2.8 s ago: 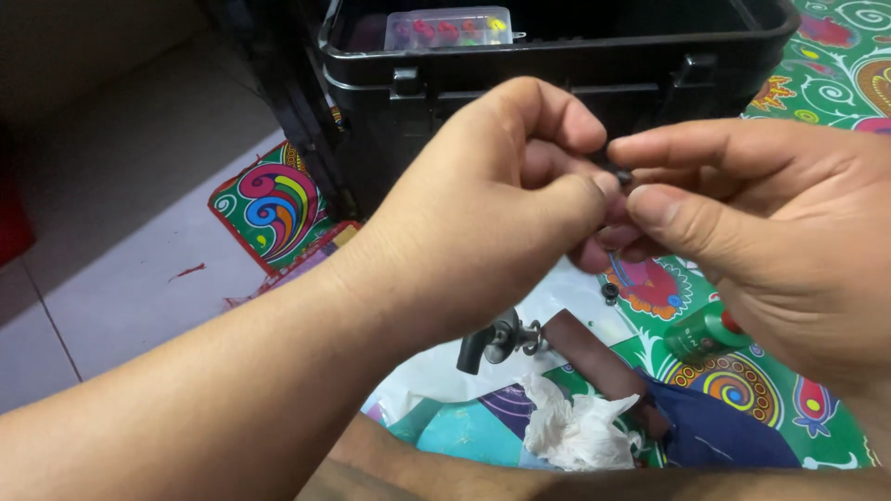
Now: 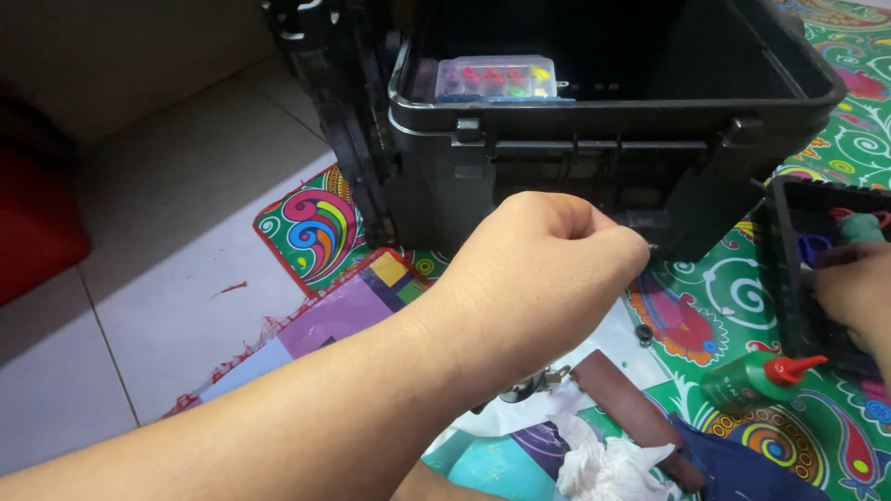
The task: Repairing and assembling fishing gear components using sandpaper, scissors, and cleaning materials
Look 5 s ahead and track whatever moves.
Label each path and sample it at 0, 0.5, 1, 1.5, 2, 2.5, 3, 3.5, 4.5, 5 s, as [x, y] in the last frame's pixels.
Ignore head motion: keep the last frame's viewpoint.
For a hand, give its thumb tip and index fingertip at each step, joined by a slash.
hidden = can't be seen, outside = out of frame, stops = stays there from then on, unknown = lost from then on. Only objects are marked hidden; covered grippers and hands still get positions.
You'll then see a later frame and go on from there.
metal fish lip gripper with black T-handle: [523, 385] [512, 382] [500, 387] [503, 384] [507, 383] [493, 385] [490, 398] [528, 427] [518, 384] [517, 387]
black braided cord: hidden [527, 345] [565, 297] [575, 292] [574, 284] [576, 284] [596, 305] [610, 296] [637, 228] [625, 214]
blue-handled scissors: [812, 250] [880, 295] outside [704, 463] [732, 500] [770, 287] [715, 322] [698, 313] [703, 289] [730, 307]
left hand: [621, 259]/[628, 294] [595, 228]/[609, 241] [571, 221]/[582, 239] [565, 222]/[581, 233] [561, 219]/[575, 231] [565, 205]/[581, 222] [590, 227]/[607, 256] [608, 249]/[623, 271] [614, 213]/[635, 255] [603, 204]/[628, 241]

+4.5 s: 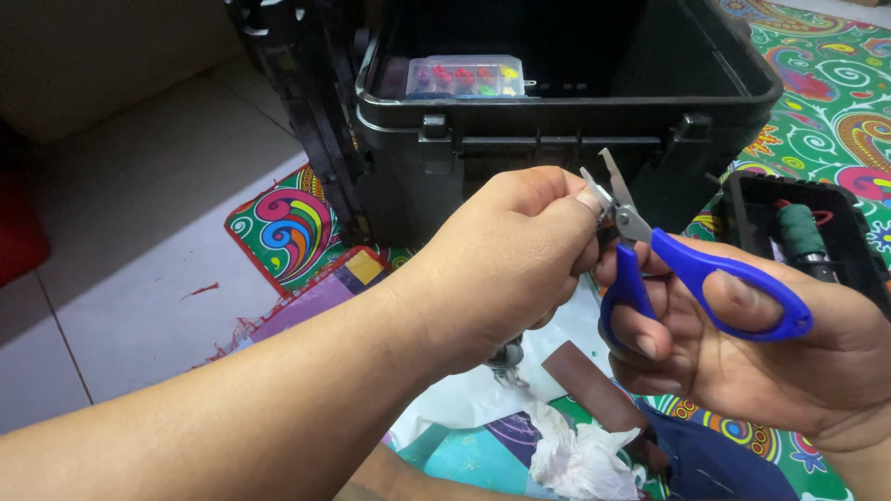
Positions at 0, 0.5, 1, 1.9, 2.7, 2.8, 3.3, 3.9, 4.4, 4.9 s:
metal fish lip gripper with black T-handle: [505, 356] [505, 360] [493, 347] [493, 347] [559, 284] [561, 279] [565, 277] [574, 276] [608, 257] [622, 254]
black braided cord: [607, 213] [598, 202] [547, 175] [552, 104] [483, 202] [488, 203] [484, 205] [486, 228] [529, 227] [566, 220]
blue-handled scissors: [661, 262] [682, 276] [577, 402] [553, 417] stops
left hand: [587, 200]/[606, 237] [578, 193]/[601, 226] [538, 172]/[552, 188] [536, 104]/[562, 114] [442, 85]/[474, 95] [453, 91]/[480, 106] [458, 93]/[492, 107] [454, 100]/[480, 110] [450, 131]/[471, 152] [492, 194]/[502, 181]
right hand: [712, 284]/[604, 273] [725, 319]/[610, 280] [596, 442]/[596, 415] [516, 331]/[494, 270] [575, 287]/[568, 228] [581, 280]/[579, 223] [582, 263]/[582, 224] [588, 254]/[595, 223] [628, 224]/[633, 194] [647, 221]/[648, 176]

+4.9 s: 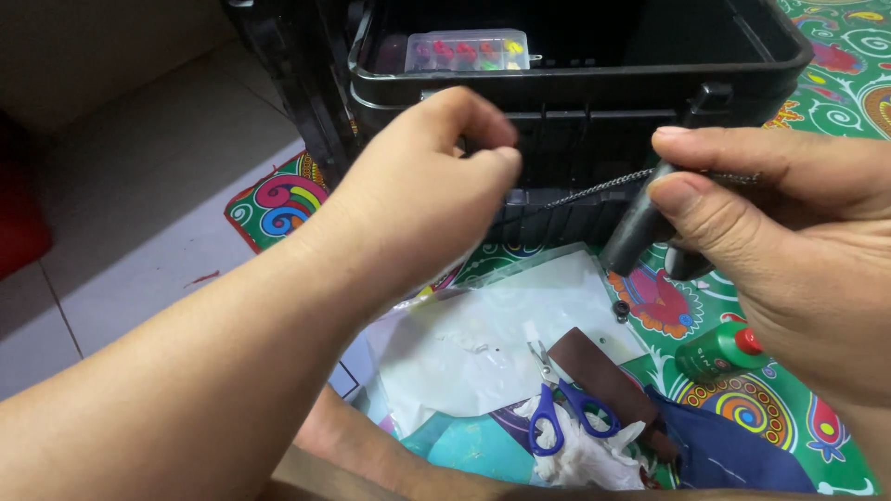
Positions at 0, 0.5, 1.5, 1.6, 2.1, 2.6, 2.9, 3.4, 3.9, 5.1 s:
metal fish lip gripper with black T-handle: [639, 230] [628, 243] [657, 240] [655, 245] [649, 253] [645, 257] [647, 253] [659, 239] [658, 231] [612, 221]
black braided cord: [578, 195] [562, 280] [545, 303] [549, 303] [534, 310] [540, 318] [543, 318] [561, 221] [568, 226] hidden
left hand: [497, 166]/[508, 154] [603, 213]/[619, 217] [605, 213]/[633, 214] [618, 216]/[636, 224] [607, 244]/[622, 264] [608, 244]/[624, 264] [614, 241]/[613, 272] [622, 248]/[627, 261] [636, 296]/[627, 260] [555, 109]/[588, 95]
right hand: [666, 193]/[668, 143] [652, 239]/[678, 134] [682, 261]/[725, 156] [676, 266]/[730, 141] [672, 272]/[714, 153] [666, 275]/[695, 170] [667, 271]/[701, 173] [666, 272]/[708, 182] [665, 248]/[710, 168] [754, 229]/[738, 220]

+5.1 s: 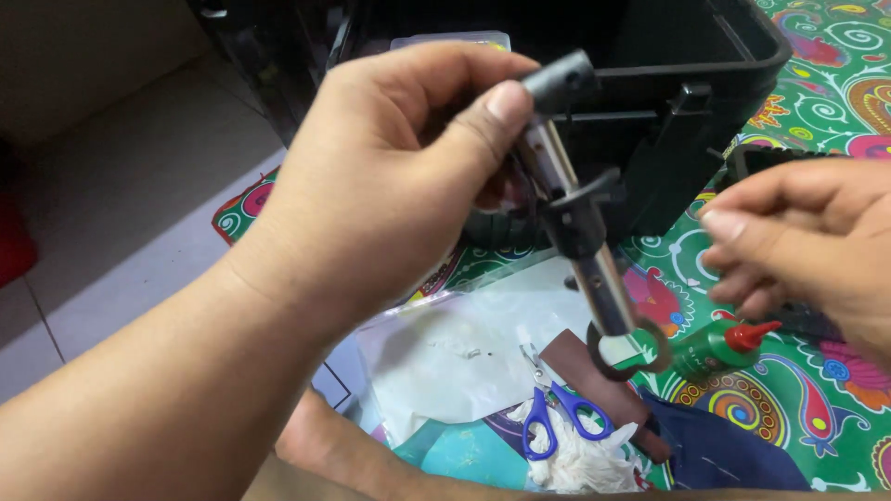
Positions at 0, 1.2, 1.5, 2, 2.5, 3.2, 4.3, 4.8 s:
metal fish lip gripper with black T-handle: [578, 223] [636, 213] [634, 219] [629, 223] [628, 226] [483, 116] [532, 169] [498, 240]
black braided cord: hidden [563, 273] [548, 286] [546, 297] [562, 276] [425, 168] [445, 194] hidden
blue-handled scissors: [554, 408] [554, 408] [554, 408] [554, 408] [554, 408] [554, 408] [611, 369] [743, 268]
left hand: [516, 112]/[550, 97] [601, 187]/[630, 123] [566, 135]/[594, 140] [559, 148]/[611, 129] [603, 197]/[618, 155] [430, 48]/[444, 25] [472, 74]/[500, 40] [495, 198]/[530, 174]
right hand: [729, 223]/[714, 214] [654, 284]/[627, 191] [649, 281]/[615, 199] [648, 285]/[615, 203] [646, 290]/[616, 205] [643, 321]/[623, 321] [626, 361]/[626, 370] [831, 254]/[689, 286]

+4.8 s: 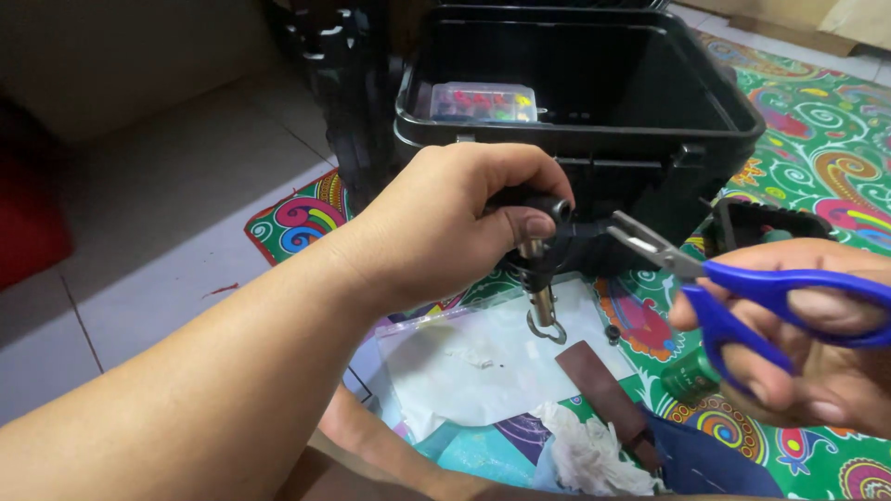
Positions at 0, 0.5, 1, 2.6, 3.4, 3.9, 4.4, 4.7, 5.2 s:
metal fish lip gripper with black T-handle: [535, 264] [548, 288] [549, 300] [544, 284] [568, 303] [583, 320] [593, 325] [596, 335] [575, 330]
black braided cord: hidden hidden hidden [636, 210] [657, 286] [660, 297] [696, 320] [686, 325] [618, 224]
blue-handled scissors: [731, 292] [722, 305] [690, 311] [803, 313] [750, 242] [692, 284] [681, 299] [671, 300] [679, 275]
left hand: [534, 231]/[564, 214] [545, 258]/[577, 245] [555, 277]/[585, 259] [552, 249]/[576, 225] [579, 272]/[616, 137] [601, 290]/[632, 160] [611, 290]/[635, 163] [616, 294]/[622, 166] [619, 262]/[605, 232]
right hand: [797, 293]/[686, 315] [724, 307]/[644, 328] [704, 317]/[640, 337] [800, 370]/[756, 326] [761, 276]/[730, 202] [693, 317]/[629, 261] [693, 348]/[623, 306] [673, 341]/[612, 288] [686, 314]/[625, 253]

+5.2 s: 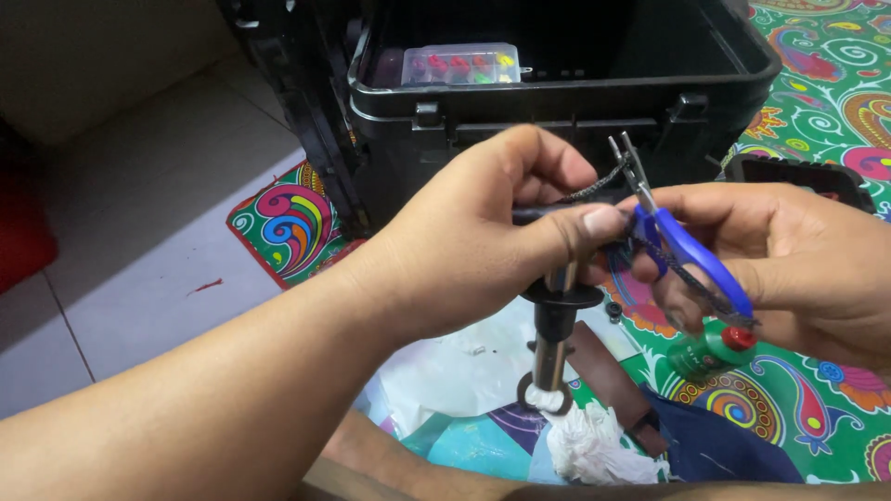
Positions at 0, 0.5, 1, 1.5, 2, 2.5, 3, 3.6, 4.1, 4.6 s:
metal fish lip gripper with black T-handle: [557, 303] [526, 328] [504, 329] [491, 330] [479, 329] [486, 278] [515, 275] [599, 263] [600, 259] [593, 268]
black braided cord: [601, 184] [643, 299] [617, 330] [601, 343] [579, 349] [587, 258] [610, 199] [661, 165] [658, 181] [645, 203]
blue-handled scissors: [665, 237] [660, 244] [653, 238] [660, 251] [666, 245] [569, 384] [552, 405] stops
left hand: [602, 226]/[589, 194] [600, 200]/[611, 223] [594, 209]/[596, 240] [583, 215]/[597, 243] [572, 215]/[578, 244] [536, 140]/[546, 158] [507, 117]/[529, 133] [478, 111]/[498, 117] [521, 190]/[530, 193] [523, 212]/[533, 215]
right hand: [685, 281]/[621, 217] [671, 297]/[605, 237] [677, 276]/[608, 244] [665, 288]/[612, 265] [670, 289]/[619, 266] [589, 420]/[575, 392] [556, 336]/[551, 345] [606, 234]/[559, 209] [593, 254]/[574, 200] [578, 269]/[595, 215]

